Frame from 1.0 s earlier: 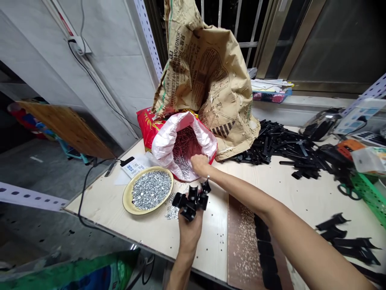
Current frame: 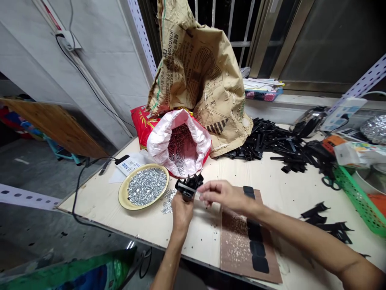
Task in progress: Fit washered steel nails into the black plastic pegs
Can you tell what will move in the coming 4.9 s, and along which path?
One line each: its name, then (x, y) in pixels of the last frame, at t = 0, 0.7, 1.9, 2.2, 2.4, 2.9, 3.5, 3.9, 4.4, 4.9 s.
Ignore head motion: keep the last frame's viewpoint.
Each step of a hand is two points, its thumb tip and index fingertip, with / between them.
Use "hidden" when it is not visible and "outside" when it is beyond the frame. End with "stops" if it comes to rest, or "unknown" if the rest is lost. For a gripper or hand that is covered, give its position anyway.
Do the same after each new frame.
bunch of black plastic pegs: (189, 186) (200, 189) (182, 189) (186, 188) (186, 186) (183, 190) (193, 188) (193, 187) (194, 189) (188, 185)
steel nail: (188, 188) (202, 180) hidden hidden hidden hidden hidden hidden hidden hidden
steel nail: hidden hidden (190, 146) (190, 174) hidden hidden hidden hidden hidden hidden
steel nail: hidden hidden hidden hidden hidden hidden (190, 176) (183, 172) hidden hidden
left hand: (194, 193)/(193, 196) (209, 194)/(206, 193) (194, 193)/(190, 188) (200, 191)/(196, 183) (199, 191)/(195, 185) (192, 193)/(191, 192) (195, 197)/(196, 194) (194, 195)/(194, 193) (191, 199)/(197, 191) (191, 192)/(191, 190)
right hand: (203, 197)/(199, 194) (204, 180)/(203, 178) (188, 157)/(185, 151) (191, 181)/(192, 179) (189, 159)/(186, 154) unknown

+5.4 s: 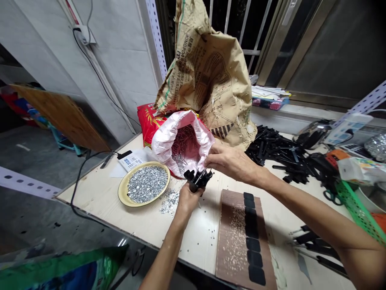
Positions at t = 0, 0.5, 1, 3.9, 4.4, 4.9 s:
bunch of black plastic pegs: (198, 180) (203, 174) (214, 168) (216, 156) (238, 169) (239, 172)
left hand: (204, 188)/(201, 188) (217, 183)/(213, 173) (220, 174)/(216, 168) (231, 161)/(225, 155) (237, 179)/(240, 162) (273, 198)/(294, 186)
right hand: (209, 166)/(206, 168) (222, 163)/(217, 146) (223, 166)/(217, 160) (227, 167)/(224, 155) (266, 167)/(264, 158) unknown

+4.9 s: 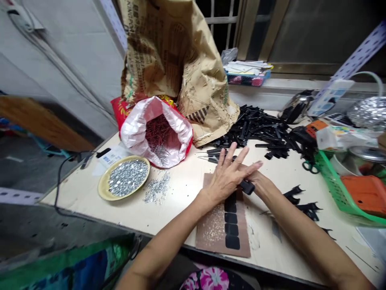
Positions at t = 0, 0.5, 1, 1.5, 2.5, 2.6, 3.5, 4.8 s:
black plastic peg with nail: hidden (228, 170) (218, 187) (228, 187) (235, 191) (236, 192) (241, 193) (238, 195)
left hand: (242, 176)/(259, 163) (168, 190)/(169, 188) (184, 186)/(185, 186) (200, 184)/(199, 184) (210, 184)/(208, 186) (211, 185)/(209, 187) (215, 187)/(214, 186) (215, 180)/(215, 183)

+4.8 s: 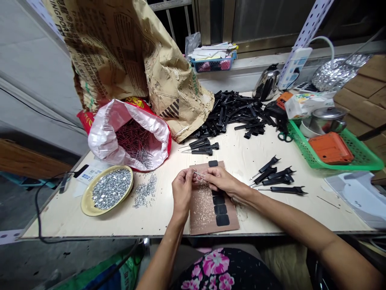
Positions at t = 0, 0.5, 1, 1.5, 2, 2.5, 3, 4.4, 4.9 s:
black plastic peg with nail: (218, 179) (222, 177) (223, 178) (225, 178) (226, 178) (226, 178) (227, 177) (230, 175) (240, 162)
left hand: (194, 170)/(196, 173) (193, 168)/(194, 169) (196, 169)/(196, 170) (198, 169)/(197, 170) (201, 170)/(199, 170) (200, 170)/(198, 171) (201, 170)/(199, 170) (197, 168)/(202, 170) (204, 186)/(201, 173)
right hand: (201, 173)/(200, 180) (205, 173)/(202, 172) (205, 176)/(197, 170) (206, 175)/(200, 170) (208, 173)/(203, 171) (207, 173)/(204, 170) (208, 173)/(207, 173) (214, 173)/(211, 173) (224, 169)/(224, 172)

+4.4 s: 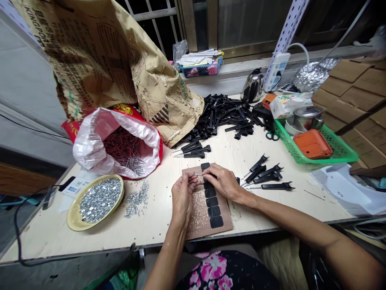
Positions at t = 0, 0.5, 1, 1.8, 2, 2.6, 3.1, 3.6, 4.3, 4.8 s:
black plastic peg with nail: (221, 177) (231, 163) (235, 180) (233, 176) (237, 181) (240, 159) stops
black plastic peg with nail: hidden hidden hidden hidden hidden hidden hidden (190, 165) (199, 170) (205, 170)
left hand: (188, 172)/(194, 174) (197, 190)/(194, 177) (198, 190)/(195, 176) (198, 190)/(196, 177) (197, 191)/(194, 177) (163, 196)/(164, 189) (147, 195)/(147, 195) (145, 184)/(146, 186) (168, 173)/(165, 172) (173, 174)/(173, 171)
right hand: (205, 176)/(203, 176) (216, 172)/(216, 174) (218, 180)/(218, 185) (217, 190)/(219, 193) (228, 188)/(230, 191) (182, 160)/(184, 157) (186, 160)/(187, 161) (174, 167)/(171, 166) (178, 174)/(176, 172) (184, 173)/(183, 173)

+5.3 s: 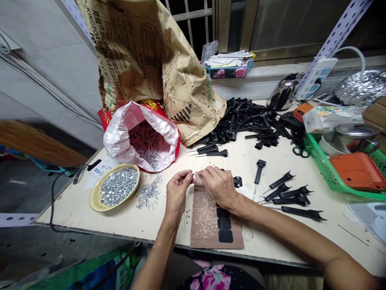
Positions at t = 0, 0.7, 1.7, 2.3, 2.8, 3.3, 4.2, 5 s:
black plastic peg with nail: (224, 180) (226, 179) (230, 181) (233, 180) (235, 180) (232, 182) (252, 203) (252, 195)
left hand: (193, 175)/(191, 172) (196, 175)/(195, 173) (203, 172)/(201, 170) (203, 175)/(202, 173) (207, 178)/(205, 177) (208, 177)/(206, 177) (210, 191)/(209, 178) (211, 191)/(210, 178)
right hand: (202, 176)/(202, 176) (205, 177)/(204, 176) (208, 178)/(204, 174) (212, 178)/(211, 177) (215, 179)/(214, 179) (214, 179)/(212, 180) (235, 200)/(234, 205) (234, 204)/(234, 206)

